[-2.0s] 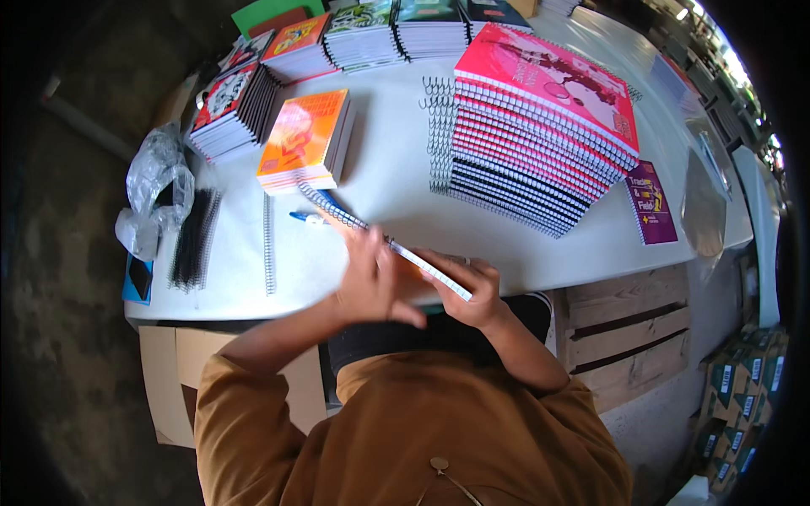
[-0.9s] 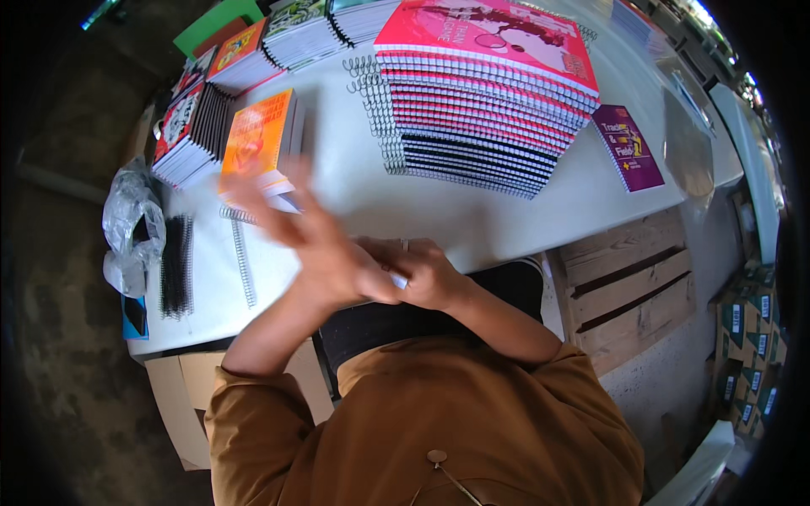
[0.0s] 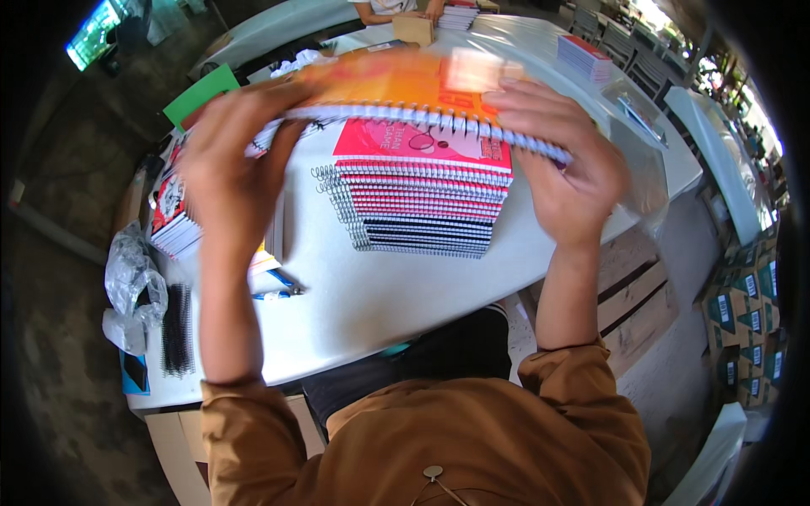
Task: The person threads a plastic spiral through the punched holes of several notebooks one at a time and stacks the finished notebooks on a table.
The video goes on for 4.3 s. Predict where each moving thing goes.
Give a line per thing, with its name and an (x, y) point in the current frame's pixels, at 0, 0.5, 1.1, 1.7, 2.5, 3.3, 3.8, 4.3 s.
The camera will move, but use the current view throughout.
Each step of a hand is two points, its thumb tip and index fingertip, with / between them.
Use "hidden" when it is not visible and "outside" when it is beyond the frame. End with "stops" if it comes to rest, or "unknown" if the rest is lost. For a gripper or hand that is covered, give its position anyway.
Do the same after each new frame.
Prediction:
orange gymnastics notebook: (405, 95) (410, 126) (423, 125) stops
orange gymnastics notebook: (266, 247) (266, 247) (242, 255) (357, 301) (346, 315) (355, 318) (356, 317) (353, 306)
black plastic spiral: (399, 115) (395, 165) (410, 161) stops
black plastic spiral: (236, 325) (236, 325) (236, 325) (236, 325) (270, 336) (261, 325) (263, 323) (254, 328)
left hand: (296, 120)/(300, 89) (309, 139)/(310, 143) (258, 296)/(255, 282) (335, 314)/(332, 295) (271, 315)/(284, 323) (286, 324)/(277, 310) (286, 324)/(283, 307) (276, 310)/(280, 296)
right hand: (509, 133)/(500, 112) (483, 162)/(473, 148) (357, 315)/(354, 286) (400, 295)/(396, 283) (402, 298)/(390, 284) (411, 311)/(392, 299) (408, 312)/(389, 301) (404, 301)/(396, 289)

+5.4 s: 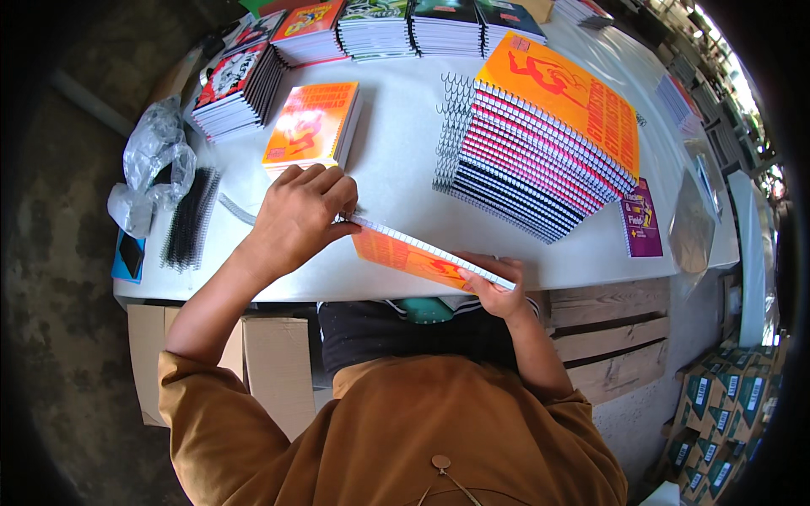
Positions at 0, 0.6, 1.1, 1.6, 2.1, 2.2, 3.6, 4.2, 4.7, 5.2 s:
orange gymnastics notebook: (424, 258) (415, 267) (404, 281) (403, 281) (400, 280) (394, 269) (372, 238) (541, 189) (579, 96) (561, 89)
black plastic spiral: (266, 223) (298, 210) (321, 233) (326, 226) (332, 219) (350, 228) (395, 226) (548, 99) (598, 72) (579, 62)
left hand: (346, 226)/(347, 198) (356, 232)/(344, 189) (352, 278)/(268, 204) (385, 312)/(357, 269) (405, 308)/(369, 256) (404, 319)/(379, 270) (467, 278)/(483, 256) (513, 165)/outside (583, 118)/(585, 92) (420, 54)/(411, 54)
right hand: (468, 273)/(455, 253) (455, 283)/(449, 261) (432, 296)/(433, 274) (429, 305)/(425, 277) (422, 301)/(413, 273) (425, 295)/(422, 267) (432, 271)/(437, 260) (659, 246)/(693, 210) (631, 163)/(663, 162) (638, 178)/(648, 166)

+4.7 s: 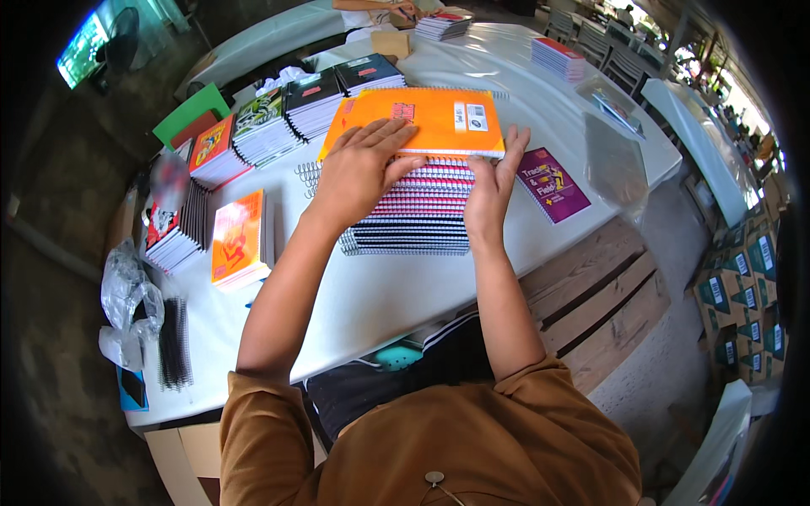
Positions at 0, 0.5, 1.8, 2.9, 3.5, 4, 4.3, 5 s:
orange gymnastics notebook: (238, 235) (238, 235) (372, 304) (374, 292) (375, 294) (372, 300) (371, 300) (375, 308)
black plastic spiral: hidden hidden hidden (229, 306) (261, 321) (255, 334) (259, 326) (252, 322)
bundle of black spirals: (173, 342) (173, 342) (171, 346) (200, 319) stops
left hand: (412, 144)/(407, 121) (287, 154)/(283, 156) (173, 323)/(160, 327) (239, 287)/(240, 283) (266, 291)/(277, 318) (261, 297)/(275, 317) (268, 299)/(278, 329) (276, 315)/(274, 311)
right hand: (481, 151)/(520, 128) (493, 160)/(500, 143) (387, 302)/(377, 291) (395, 289)/(389, 276) (400, 295)/(387, 280) (398, 296)/(386, 283) (399, 298)/(387, 285) (402, 305)/(387, 293)

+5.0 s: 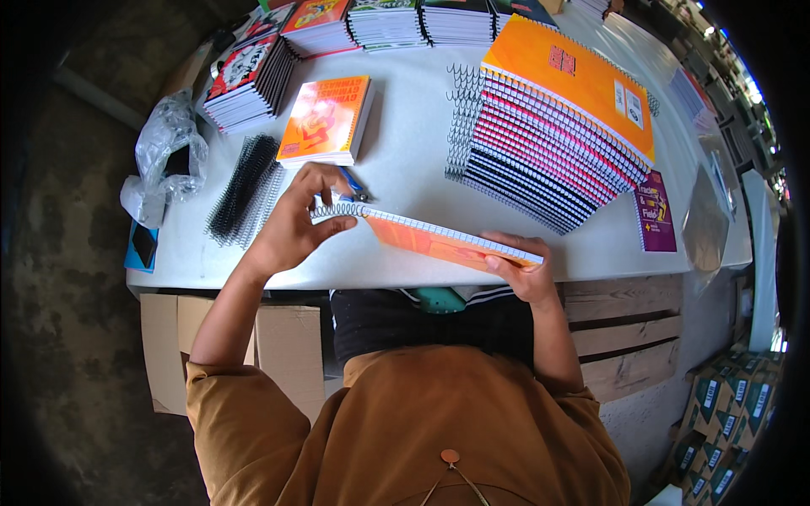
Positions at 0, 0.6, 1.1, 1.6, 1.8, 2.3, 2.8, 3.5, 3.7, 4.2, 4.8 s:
orange gymnastics notebook: (447, 243) (439, 246) (433, 253) (427, 258) (428, 256) (417, 269) (422, 263) (431, 263) (411, 241) (391, 222) (551, 198)
black plastic spiral: (316, 213) (315, 210) (316, 216) (321, 200) (333, 197) (319, 220) (354, 220) (359, 205) (354, 205) (399, 208) (557, 159)
left hand: (351, 215)/(348, 209) (360, 215)/(366, 192) (352, 214)/(361, 197) (368, 225)/(353, 178) (396, 299)/(378, 232) (407, 289)/(369, 214) (438, 276)/(429, 246) (448, 322)/(439, 255) (451, 303)/(447, 275) (482, 297)/(490, 244) (463, 145)/(478, 94)
right hand: (491, 258)/(483, 238) (482, 264)/(471, 241) (475, 271)/(464, 252) (468, 276)/(462, 253) (468, 273)/(461, 252) (452, 284)/(451, 260) (451, 283)/(451, 257) (430, 281)/(428, 256) (430, 278)/(426, 251) (444, 262)/(445, 240) (614, 225)/(640, 197)

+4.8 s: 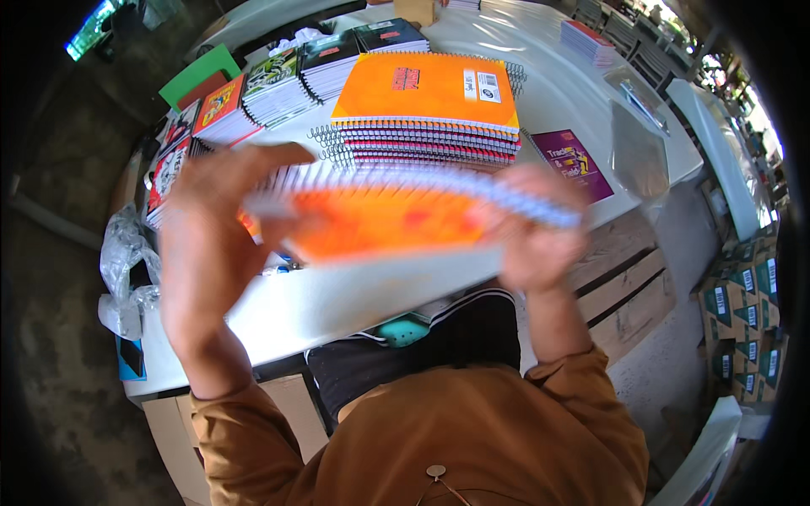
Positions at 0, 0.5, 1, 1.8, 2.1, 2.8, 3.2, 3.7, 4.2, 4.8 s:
orange gymnastics notebook: (399, 218) (432, 82) stops
orange gymnastics notebook: (243, 203) (243, 203) (248, 200) (372, 270) (375, 271) (372, 260) (370, 265) (376, 263) (373, 277) (374, 274)
black plastic spiral: (399, 178) (424, 116) stops
black plastic spiral: hidden hidden hidden hidden (225, 287) (261, 280) (266, 308) (240, 285) (241, 308) (247, 283)
left hand: (309, 207)/(301, 162) (330, 93)/(333, 94) (256, 198)/(249, 163) (332, 286)/(330, 264) (234, 277)/(227, 274) (275, 265)/(284, 276) (266, 251)/(281, 280) (289, 279)/(282, 256) (279, 269)/(291, 271) (294, 277)/(282, 253)
right hand: (468, 213)/(475, 176) (524, 120)/(517, 91) (553, 165)/(583, 132) (404, 267)/(398, 256) (410, 272)/(401, 258) (409, 259)/(402, 244) (416, 265)/(398, 250) (416, 269)/(401, 252) (423, 278)/(400, 261) (420, 275)/(394, 259)

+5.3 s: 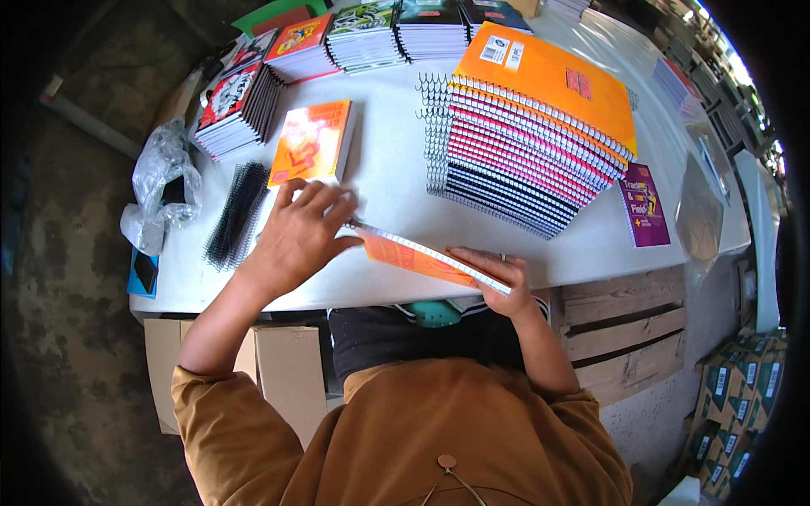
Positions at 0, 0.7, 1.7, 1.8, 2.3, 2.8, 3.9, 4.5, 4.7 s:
orange gymnastics notebook: (424, 258) (412, 273) (411, 283) (407, 256) (406, 252) (421, 273) outside (553, 78) (558, 80)
black plastic spiral: (304, 225) (323, 224) (329, 238) (368, 224) (379, 223) (359, 230) hidden (580, 54) (583, 49)
left hand: (350, 247)/(345, 221) (393, 310)/(329, 239) (389, 308)/(433, 272) (437, 319)/(417, 251) (436, 343)/(437, 276) (458, 336)/(445, 254) (490, 24)/outside (435, 41)/(420, 52) (324, 134)/(323, 111)
right hand: (475, 272)/(457, 250) (446, 287)/(437, 263) (436, 294)/(426, 273) (447, 278)/(442, 256) (439, 276)/(432, 250) (421, 286)/(410, 261) (631, 124)/(661, 118) (627, 134)/(639, 135) (663, 224)/(679, 217)

